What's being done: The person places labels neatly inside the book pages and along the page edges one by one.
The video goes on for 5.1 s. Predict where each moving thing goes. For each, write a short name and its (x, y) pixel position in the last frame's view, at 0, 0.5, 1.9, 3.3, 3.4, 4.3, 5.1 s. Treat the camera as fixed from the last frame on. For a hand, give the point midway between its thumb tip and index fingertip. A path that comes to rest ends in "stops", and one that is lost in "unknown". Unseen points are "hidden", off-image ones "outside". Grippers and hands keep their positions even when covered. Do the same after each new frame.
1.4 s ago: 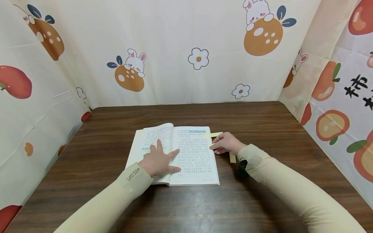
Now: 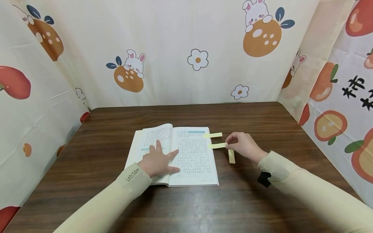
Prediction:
yellow sticky label: hidden hidden (231, 153) (234, 143) (234, 143) (233, 144) (231, 145)
right hand: (227, 146) (230, 159) (233, 152) (231, 148) (231, 148) (230, 140) (226, 141)

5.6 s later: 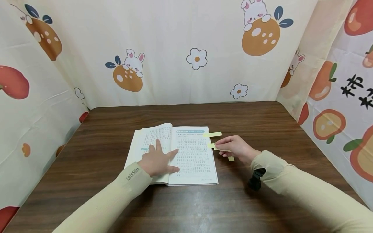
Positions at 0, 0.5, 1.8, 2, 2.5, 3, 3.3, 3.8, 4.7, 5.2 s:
yellow sticky label: (222, 150) (217, 155) (216, 156) (215, 156) (213, 155) (220, 155) stops
right hand: (216, 148) (211, 156) (212, 157) (212, 157) (213, 156) (225, 147) (230, 151) (231, 160) (231, 151) (230, 150)

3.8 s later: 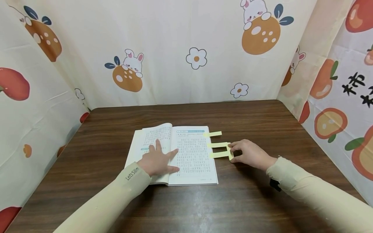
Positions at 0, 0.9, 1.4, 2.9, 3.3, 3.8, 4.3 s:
yellow sticky label: hidden (231, 149) (233, 142) (235, 141) (235, 141) (234, 141) (227, 142)
right hand: (232, 159) (231, 151) (230, 150) (232, 147) (232, 148) (232, 148) (226, 144)

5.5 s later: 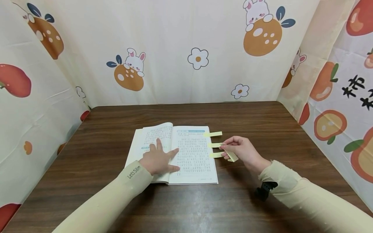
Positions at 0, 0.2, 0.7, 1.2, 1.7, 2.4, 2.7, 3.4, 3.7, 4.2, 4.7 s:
yellow sticky label: (230, 153) (226, 156) (222, 163) (220, 166) (219, 166) (216, 166) (216, 166) (219, 165) stops
right hand: (222, 147) (220, 151) (215, 163) (214, 166) (213, 167) (214, 167) (214, 168) (215, 171) (210, 178) (212, 185) (212, 185)

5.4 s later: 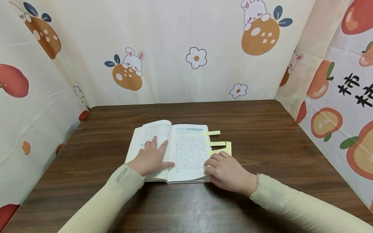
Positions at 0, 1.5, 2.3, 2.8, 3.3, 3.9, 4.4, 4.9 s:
right hand: (210, 174) (190, 147) (168, 157) (166, 163) (163, 167) (159, 172) (158, 173) (164, 173)

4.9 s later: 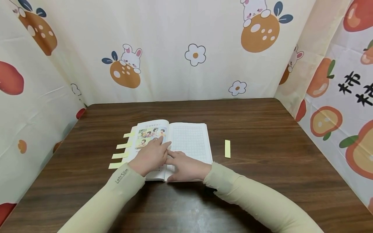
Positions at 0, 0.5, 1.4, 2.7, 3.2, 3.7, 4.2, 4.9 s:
yellow sticky label: hidden hidden hidden hidden (228, 148) (229, 146) (229, 140) (228, 135)
left hand: (167, 148) (176, 160) (177, 162) unknown
right hand: (163, 172) (171, 164) (199, 151) (229, 157) (228, 146) (228, 149) (227, 147) (226, 140)

